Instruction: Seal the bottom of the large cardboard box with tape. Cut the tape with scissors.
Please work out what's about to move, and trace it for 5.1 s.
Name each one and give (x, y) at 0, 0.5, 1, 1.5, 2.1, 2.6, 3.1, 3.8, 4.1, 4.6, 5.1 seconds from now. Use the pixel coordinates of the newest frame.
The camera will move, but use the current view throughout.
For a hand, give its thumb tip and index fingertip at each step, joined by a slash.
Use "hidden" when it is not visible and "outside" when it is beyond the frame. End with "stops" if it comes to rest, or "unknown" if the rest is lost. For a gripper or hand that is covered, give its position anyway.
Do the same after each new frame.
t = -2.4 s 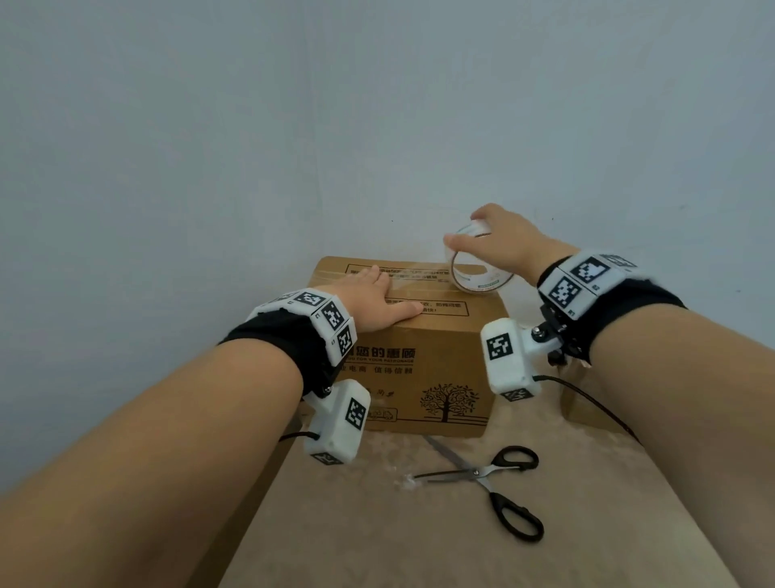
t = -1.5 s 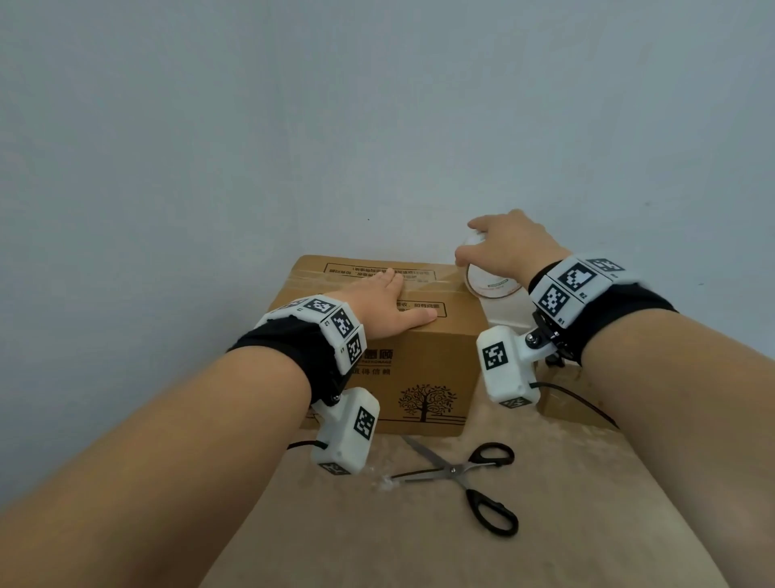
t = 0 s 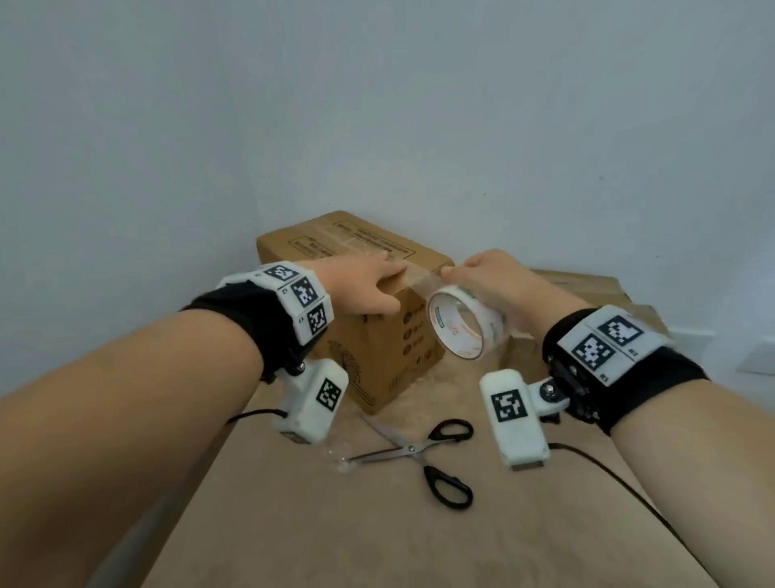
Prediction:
large brown cardboard box: (357, 309) (378, 308) (384, 307) (391, 308) (390, 310) (380, 316) stops
roll of clear packing tape: (466, 321) (410, 359) (399, 373) (392, 391) (390, 378) (386, 376) (395, 370) (352, 378) (354, 385) (340, 385) (334, 386)
black-handled scissors: (414, 449) (414, 449) (414, 449) (414, 449) (414, 449) (421, 451) (447, 438) (437, 395) (422, 390) (406, 379) (395, 374)
left hand: (394, 306)/(406, 258) (406, 295)/(394, 296) (396, 299)/(404, 272) (413, 314)/(404, 286) (393, 293)/(401, 268) (407, 386)/(382, 319) (417, 383)/(369, 316) (345, 352)/(352, 359) (341, 347)/(348, 358) (343, 349)/(344, 362) (338, 351)/(341, 361)
right hand: (437, 270)/(448, 295) (399, 309)/(402, 327) (396, 342)/(390, 343) (391, 350)/(391, 367) (442, 460)/(432, 427) (448, 486)/(430, 432) (484, 453)/(456, 413) (421, 421)/(441, 421) (406, 420)/(433, 424) (390, 412)/(403, 410) (369, 406)/(394, 406)

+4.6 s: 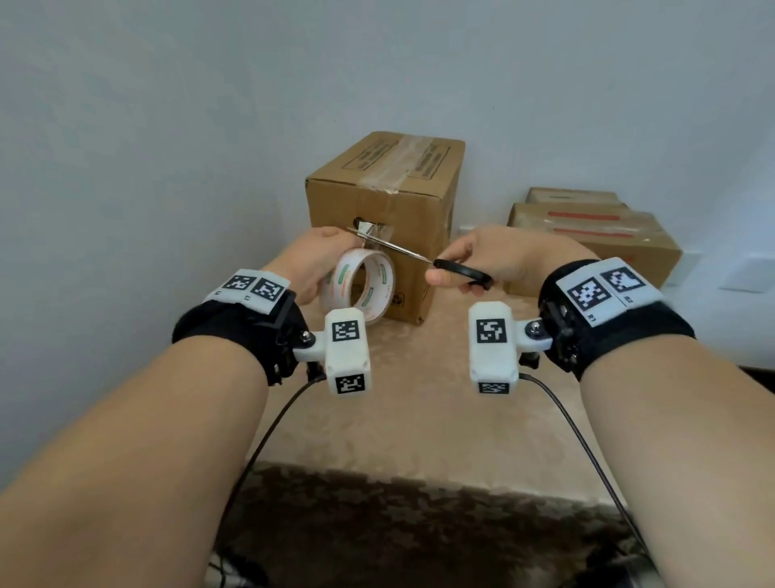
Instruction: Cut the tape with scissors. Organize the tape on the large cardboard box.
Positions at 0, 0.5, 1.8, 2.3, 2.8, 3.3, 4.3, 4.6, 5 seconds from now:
large brown cardboard box: (387, 221) (387, 221) (387, 221) (387, 221) (387, 221) (387, 221) (410, 228) (412, 227) (419, 227)
roll of clear packing tape: (357, 285) (351, 285) (325, 304) (413, 294) (497, 304) (548, 310) hidden hidden hidden
black-handled scissors: (426, 259) (413, 259) (459, 359) stops
left hand: (364, 240)/(365, 250) (360, 239)/(363, 248) (344, 266)/(343, 270) (437, 266)/(421, 270) (514, 281)/(493, 300) (561, 283)/(541, 292) (414, 264)/(401, 192) (424, 208)/(414, 180) (429, 172)/(421, 192)
right hand: (418, 273)/(426, 282) (398, 269)/(416, 283) (448, 321)/(452, 311) (437, 254)/(435, 261) (531, 266)/(543, 245) (577, 286)/(570, 296) (401, 218)/(414, 178) (402, 244)/(420, 186) (426, 218)/(422, 184)

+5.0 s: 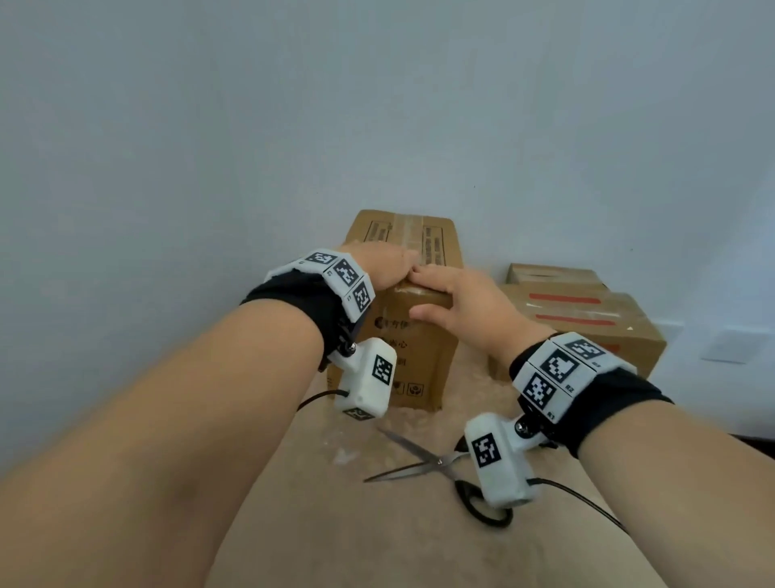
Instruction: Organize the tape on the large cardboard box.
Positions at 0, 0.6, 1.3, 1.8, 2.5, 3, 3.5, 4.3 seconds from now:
large brown cardboard box: (402, 309) (390, 307) (348, 320) (360, 323) (353, 302) (364, 272) (358, 260) (383, 282)
left hand: (411, 259)/(403, 275) (409, 278)/(406, 280) (381, 245)/(385, 252) (325, 228)/(288, 236) (252, 265)/(273, 295) (205, 220)/(268, 252) (256, 216)/(246, 216) (336, 262)/(320, 232)
right hand: (409, 310)/(405, 272) (418, 294)/(403, 272) (384, 264)/(365, 263) (392, 261)/(442, 256) (430, 292)/(422, 292) (446, 291)/(451, 250) (435, 192)/(448, 211) (433, 240)/(448, 232)

